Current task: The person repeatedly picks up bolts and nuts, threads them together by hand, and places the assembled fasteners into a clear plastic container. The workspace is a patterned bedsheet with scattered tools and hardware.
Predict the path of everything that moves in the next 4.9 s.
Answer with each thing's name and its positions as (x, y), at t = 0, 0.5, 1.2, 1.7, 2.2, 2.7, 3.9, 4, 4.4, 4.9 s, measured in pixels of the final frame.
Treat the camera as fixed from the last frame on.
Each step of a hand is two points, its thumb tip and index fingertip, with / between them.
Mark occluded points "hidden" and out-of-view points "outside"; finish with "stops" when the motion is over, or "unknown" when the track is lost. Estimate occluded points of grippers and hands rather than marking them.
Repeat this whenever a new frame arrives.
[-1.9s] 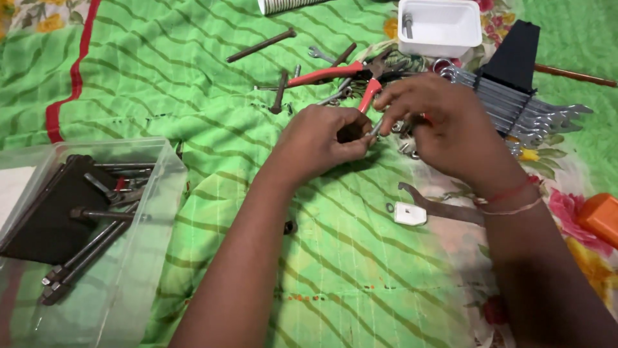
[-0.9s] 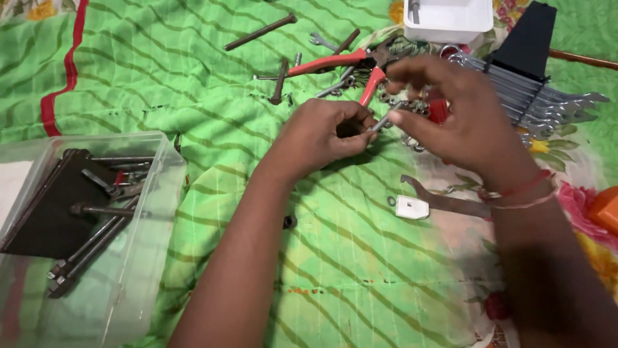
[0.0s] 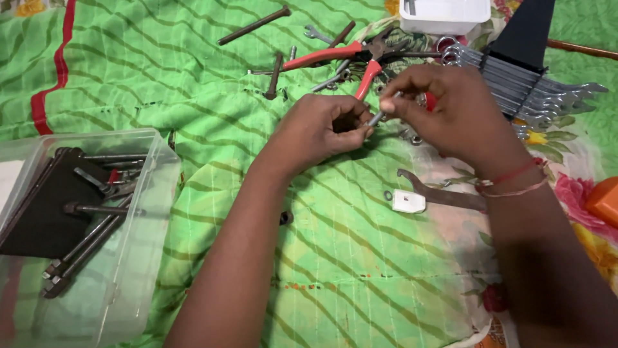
silver bolt with nut: (378, 118) (380, 113) (379, 120) (384, 123) (382, 96) (381, 98) (381, 96) (381, 91) (436, 52) outside
left hand: (365, 138)/(365, 123) (366, 137)/(366, 124) (365, 140)/(365, 125) (368, 125)/(373, 103) (379, 107)/(376, 73) (376, 101)/(371, 69) (380, 98)/(359, 38) (381, 96)/(361, 40) (362, 62)/(331, 10) (405, 220)/(436, 188)
right hand: (379, 111)/(384, 96) (384, 106)/(384, 96) (388, 117)/(384, 101) (388, 125)/(373, 124) (384, 121)/(369, 119) (381, 119)/(383, 101) (375, 114)/(352, 106) (384, 108)/(367, 102) (435, 59)/(438, 39) (436, 4)/outside

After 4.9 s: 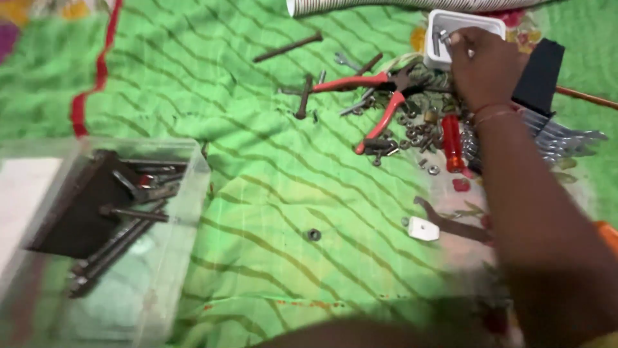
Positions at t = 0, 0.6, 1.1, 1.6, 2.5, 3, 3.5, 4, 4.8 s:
long silver hex bolt: (355, 106) (355, 106) (355, 106) (355, 106) (345, 108) (353, 118) (368, 132) (368, 126) (365, 131)
silver hex nut: (434, 170) (434, 170) (434, 170) (434, 170) (434, 170) (423, 174) (411, 109) (399, 123) (392, 131)
left hand: (447, 265)/(472, 238) (431, 243)/(439, 227) (370, 107)/(365, 110) (297, 74)/(313, 108) (340, 91)/(354, 115) (354, 119)/(362, 114) (385, 131)/(396, 127) (378, 127)/(384, 126) (374, 132)/(379, 133)
right hand: (454, 53)/(456, 48) (466, 53)/(462, 37) (428, 55)/(424, 43) (364, 111)/(353, 98) (481, 10)/outside (427, 175)/(427, 163) (418, 114)/(420, 103) (404, 133)/(403, 113) (416, 101)/(403, 132)

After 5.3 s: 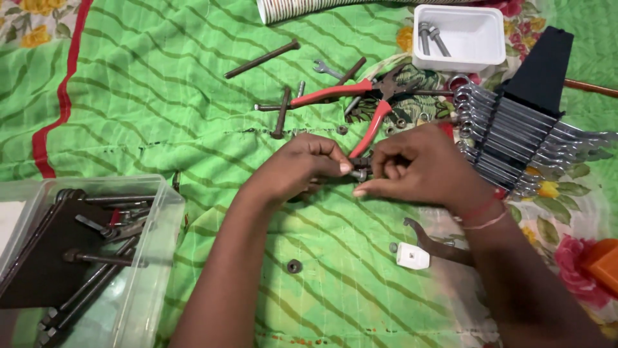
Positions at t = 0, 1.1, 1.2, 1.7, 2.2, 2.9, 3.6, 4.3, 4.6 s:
long silver hex bolt: (340, 169) (333, 165) (334, 165) (325, 149) (330, 149) (343, 141) (350, 141) (350, 147) (353, 147)
silver hex nut: (361, 175) (351, 171) (352, 170) (344, 151) (351, 148) (352, 141) (354, 141) (353, 147) (354, 148)
left hand: (345, 170)/(346, 173) (341, 165)/(338, 168) (341, 163)/(340, 165) (333, 148)/(327, 151) (352, 156)/(351, 145) (348, 147)/(349, 136) (353, 150)/(353, 139) (351, 156)/(352, 141) (351, 158)/(351, 143)
right hand: (361, 193)/(379, 183) (388, 133)/(403, 153) (361, 184)/(400, 181) (357, 133)/(368, 144) (356, 144)/(359, 155) (359, 143)/(362, 134) (361, 133)/(370, 128) (385, 152)/(360, 141) (376, 145)/(352, 136)

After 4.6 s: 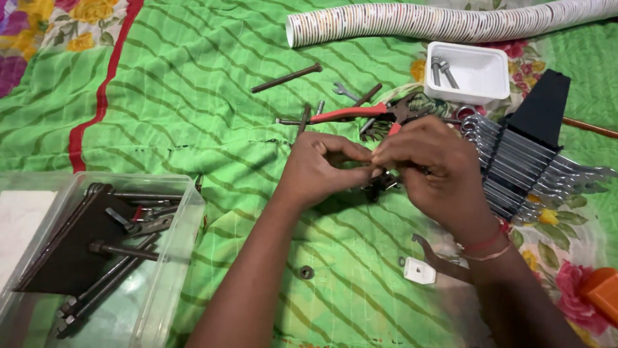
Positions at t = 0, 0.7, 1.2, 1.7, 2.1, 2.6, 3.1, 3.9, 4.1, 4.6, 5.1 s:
long silver hex bolt: (371, 164) (371, 166) (375, 164) (377, 165) (378, 166) (382, 164) (380, 164) (378, 165) (375, 174) (398, 217) (399, 302)
silver hex nut: (374, 164) (372, 167) (372, 166) (374, 167) (376, 167) (378, 167) (376, 166) (375, 165) (376, 174) (398, 218) (400, 305)
left hand: (368, 174)/(368, 160) (366, 175)/(367, 161) (367, 175)/(367, 163) (369, 176)/(368, 165) (369, 177)/(368, 165) (371, 177)/(371, 165) (371, 177)/(372, 166) (368, 173)/(371, 160) (369, 182)/(374, 165) (394, 235)/(396, 204) (393, 318)/(399, 298)
right hand: (395, 163)/(375, 153) (378, 162)/(375, 152) (389, 169)/(385, 150) (381, 160)/(386, 148) (388, 160)/(380, 148) (401, 174)/(393, 142) (392, 163)/(396, 146) (408, 144)/(409, 136) (401, 173)/(382, 171) (397, 251)/(381, 242) outside/(389, 347)

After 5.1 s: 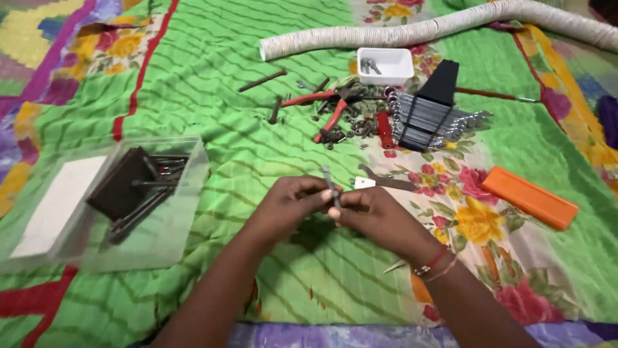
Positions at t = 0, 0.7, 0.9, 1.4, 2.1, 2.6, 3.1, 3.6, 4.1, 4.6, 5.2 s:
long silver hex bolt: (332, 188) (331, 197) (331, 201) (337, 202) (335, 197) (337, 206) (332, 199) (333, 202) (334, 201) (335, 200) (337, 207)
silver hex nut: (333, 189) (332, 200) (334, 204) (337, 205) (336, 201) (338, 207) (332, 199) (332, 198) (334, 199) (334, 198) (337, 204)
left hand: (329, 195)/(336, 192) (331, 208)/(330, 205) (332, 210)/(330, 205) (337, 212)/(333, 202) (339, 207)/(332, 199) (340, 214)/(335, 201) (335, 202)/(327, 192) (335, 204)/(324, 191) (334, 205)/(327, 193) (335, 205)/(327, 192) (334, 211)/(331, 196)
right hand: (330, 215)/(332, 222) (335, 223)/(342, 216) (340, 222)/(329, 221) (337, 232)/(338, 221) (340, 224)/(332, 214) (334, 231)/(337, 209) (338, 222)/(329, 213) (334, 227)/(334, 216) (336, 223)/(332, 202) (336, 214)/(327, 213) (340, 229)/(334, 221)

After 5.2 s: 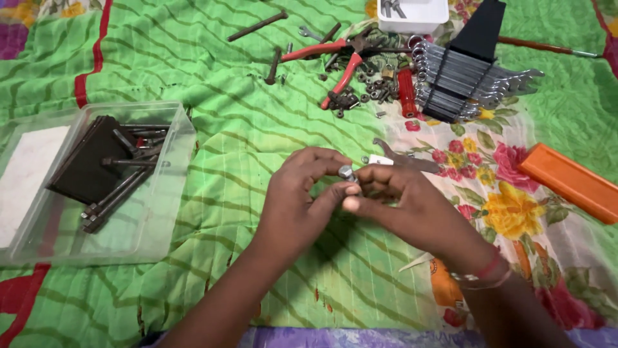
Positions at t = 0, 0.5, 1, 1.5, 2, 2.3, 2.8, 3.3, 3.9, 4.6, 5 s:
long silver hex bolt: (351, 183) (352, 190) (351, 186) (347, 186) (348, 187) (355, 187) (351, 186) (348, 187) (344, 182) (394, 141) (415, 23)
silver hex nut: (351, 180) (348, 179) (350, 181) (343, 174) (344, 174) (345, 175) (350, 182) (345, 176) (341, 173) (385, 135) (407, 20)
left hand: (349, 189)/(345, 170) (348, 187)/(344, 171) (347, 188)/(347, 176) (344, 179)/(340, 166) (345, 180)/(340, 167) (342, 181)/(340, 169) (345, 187)/(342, 172) (342, 181)/(339, 167) (346, 185)/(340, 159) (329, 177)/(312, 139) (280, 156)/(264, 124)
right hand: (354, 209)/(347, 199) (354, 207)/(341, 194) (350, 214)/(350, 186) (351, 201)/(333, 191) (355, 200)/(338, 184) (346, 213)/(339, 191) (354, 207)/(340, 192) (348, 211)/(354, 190) (344, 206)/(359, 183) (394, 134)/(386, 126) (423, 17)/(422, 13)

